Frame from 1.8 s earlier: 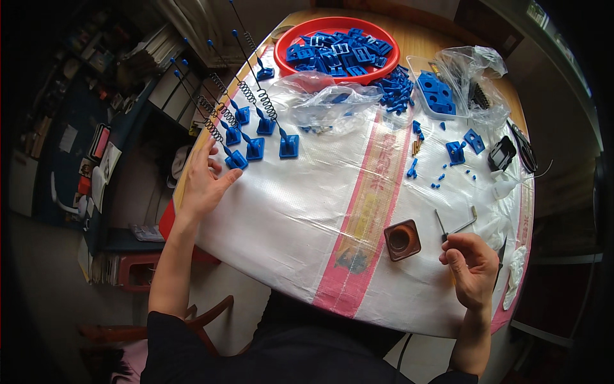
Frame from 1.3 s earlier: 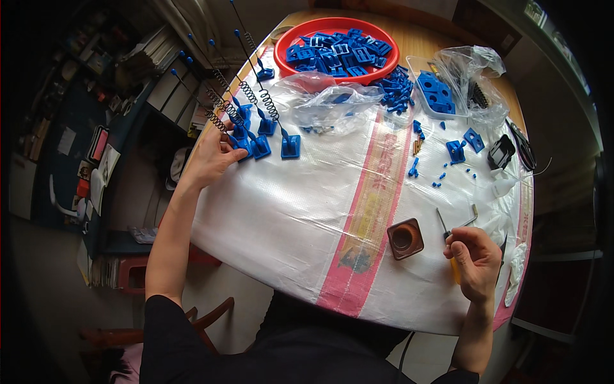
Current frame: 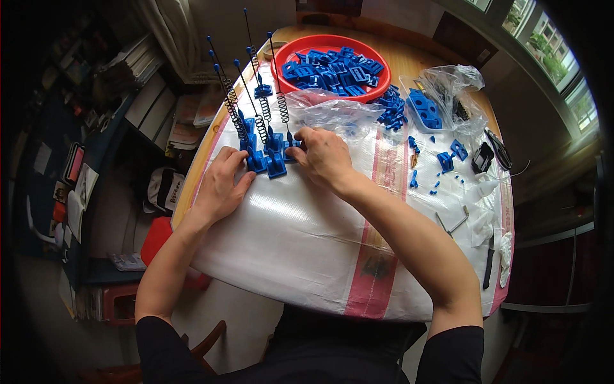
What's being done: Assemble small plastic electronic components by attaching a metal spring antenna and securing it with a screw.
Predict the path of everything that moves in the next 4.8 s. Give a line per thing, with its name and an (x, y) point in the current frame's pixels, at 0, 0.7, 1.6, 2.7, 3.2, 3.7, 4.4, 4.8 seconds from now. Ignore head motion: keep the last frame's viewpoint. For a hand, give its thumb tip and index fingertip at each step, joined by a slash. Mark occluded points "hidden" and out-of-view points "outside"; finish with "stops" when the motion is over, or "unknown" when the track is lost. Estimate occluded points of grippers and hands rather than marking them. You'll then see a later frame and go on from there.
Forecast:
brown square holder with round recess: (413, 244) (414, 242) (417, 241) (420, 240) (415, 241) (415, 242) (418, 231) (419, 231)
blue slotted plastic base: hidden hidden hidden hidden (360, 69) (404, 193) (398, 193) (399, 189)
left hand: (250, 173)/(247, 156) (285, 214)/(289, 222) (379, 166)/(390, 146) (345, 81)/(365, 66) (363, 81)/(365, 65) (415, 211)/(413, 184) (404, 209)/(410, 177) (402, 204)/(410, 177)
right hand: (291, 150)/(301, 143) (424, 245)/(430, 237) (434, 243)/(442, 239) (429, 247)/(435, 244) (425, 248)/(431, 243) (418, 263)/(430, 212) (416, 252)/(429, 213) (447, 224)/(461, 228)

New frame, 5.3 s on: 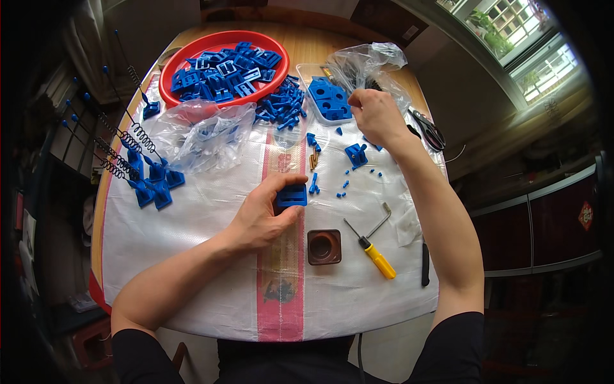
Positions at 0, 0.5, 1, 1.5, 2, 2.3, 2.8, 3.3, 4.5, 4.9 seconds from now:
blue slotted plastic base: (292, 195) (292, 194) (289, 192) (292, 210) hidden hidden hidden (292, 210) stops
blue square plate with round hole: hidden (335, 103) (363, 193) (371, 246) (336, 216) (313, 222) (315, 225) (304, 233) (319, 254) (321, 258)
metal hex key: (380, 223) (380, 223) (380, 223) (380, 223) (380, 223) (369, 233) (407, 206) (406, 193) (343, 278) (341, 282)
left hand: (296, 211)/(304, 178) (299, 210)/(304, 180) (295, 209)/(303, 182) (297, 224)/(310, 193) (342, 219)/(343, 201) (307, 210)/(310, 203) (307, 218)/(312, 205) (296, 225)/(304, 219) (309, 270)/(323, 236) (309, 276)/(325, 241)
right hand: (352, 111)/(353, 104) (343, 105)/(348, 104) (369, 195)/(365, 191) (382, 246)/(378, 233) (396, 205)/(401, 199) (377, 232)/(377, 230) (403, 209)/(411, 199) (423, 203)/(428, 194) (338, 282)/(348, 270) (335, 287)/(342, 274)

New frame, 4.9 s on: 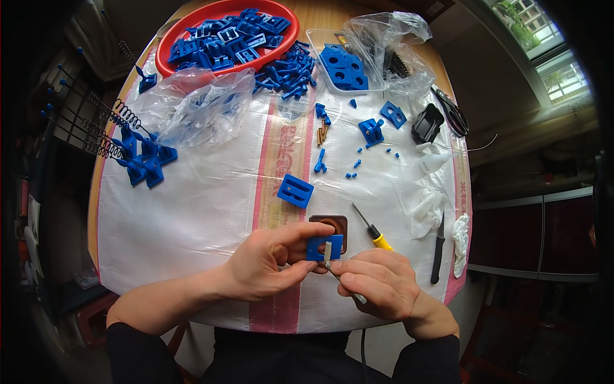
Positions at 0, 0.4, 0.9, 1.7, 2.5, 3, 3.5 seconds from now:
metal hex key: (342, 281) (342, 281) (341, 280) (363, 291) (366, 285) (357, 278) (351, 277)
left hand: (309, 267)/(331, 229) (308, 268)/(330, 231) (308, 267)/(330, 230) (307, 250)/(326, 230) (309, 251)/(325, 220) (309, 261)/(330, 225) (311, 266)/(330, 230)
right hand: (336, 285)/(345, 273) (335, 284)/(343, 272) (335, 285)/(341, 272) (351, 295)/(372, 293) (354, 284)/(371, 283) (350, 275)/(361, 272) (345, 271)/(354, 269)

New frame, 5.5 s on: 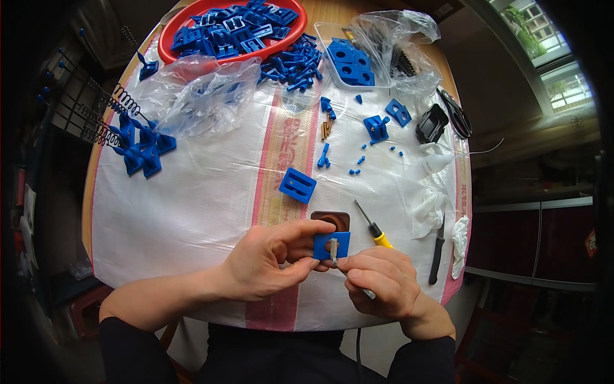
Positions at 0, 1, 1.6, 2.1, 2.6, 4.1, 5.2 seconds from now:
blue slotted plastic base: (297, 185) (297, 185) (297, 185) (297, 185) (297, 185) (297, 173) (327, 233)
blue square plate with round hole: hidden (332, 247) (331, 246) (329, 239) (342, 236) (406, 201) (389, 216)
metal hex key: (349, 276) (349, 281) (348, 279) (348, 270) (364, 264) (421, 224) (406, 243)
right hand: (339, 274)/(351, 269) (336, 276)/(345, 270) (335, 276)/(345, 268) (341, 267)/(350, 260) (353, 262)/(365, 254) (417, 223)/(431, 218) (396, 245)/(413, 236)

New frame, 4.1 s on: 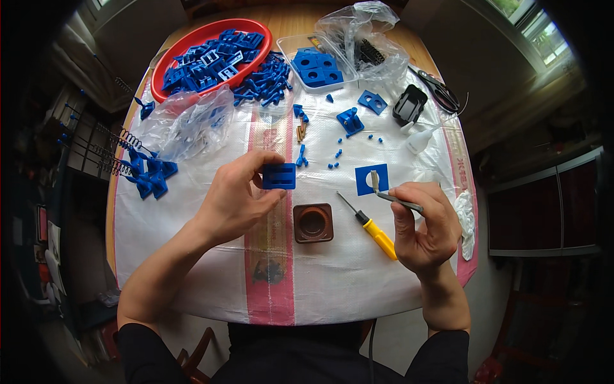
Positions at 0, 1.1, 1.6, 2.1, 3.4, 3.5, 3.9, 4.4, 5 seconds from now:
blue slotted plastic base: (279, 176) (313, 224) (317, 226) (317, 221) (320, 223) (318, 224) (318, 219) (313, 224) (310, 226)
blue square plate with round hole: (372, 179) (359, 197) (359, 199) (358, 200) (346, 211) (338, 213) (324, 222) stops
metal hex key: (393, 199) (380, 220) (379, 222) (375, 223) (360, 231) (354, 235) (338, 244) (335, 242) (335, 239)
left hand: (280, 195)/(284, 165) (314, 240)/(322, 206) (318, 242)/(329, 210) (317, 238)/(325, 202) (318, 241)/(323, 208) stops
right hand: (391, 200)/(400, 190) (372, 225)/(383, 211) (369, 228)/(381, 213) (366, 227)/(378, 212) (355, 233)/(359, 219) (351, 237)/(353, 225) (335, 246)/(336, 235) stops

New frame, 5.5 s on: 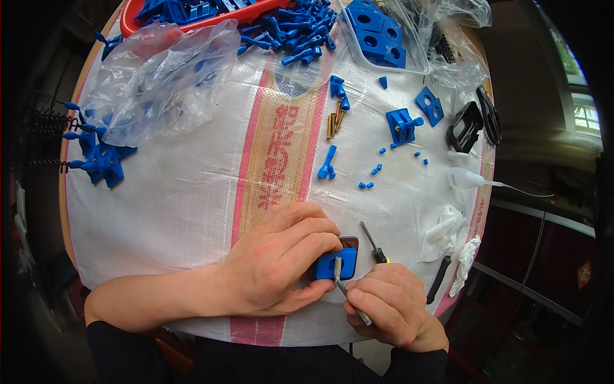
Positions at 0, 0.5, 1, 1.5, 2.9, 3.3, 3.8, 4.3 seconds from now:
blue slotted plastic base: hidden hidden hidden hidden (349, 301) (349, 301) (349, 301) (337, 269)
blue square plate with round hole: (336, 264) (335, 264) (334, 265) (335, 264) (334, 238) (348, 270) (344, 294) (372, 220)
metal hex key: (348, 296) (346, 296) (346, 297) (346, 296) (472, 276) (445, 225) (406, 279) hidden
right hand: (341, 300)/(350, 292) (339, 300)/(349, 291) (339, 301)/(349, 291) (340, 300)/(348, 292) (467, 275)/(486, 275) (445, 226)/(453, 224) (376, 303)/(395, 263) (392, 219)/(381, 218)

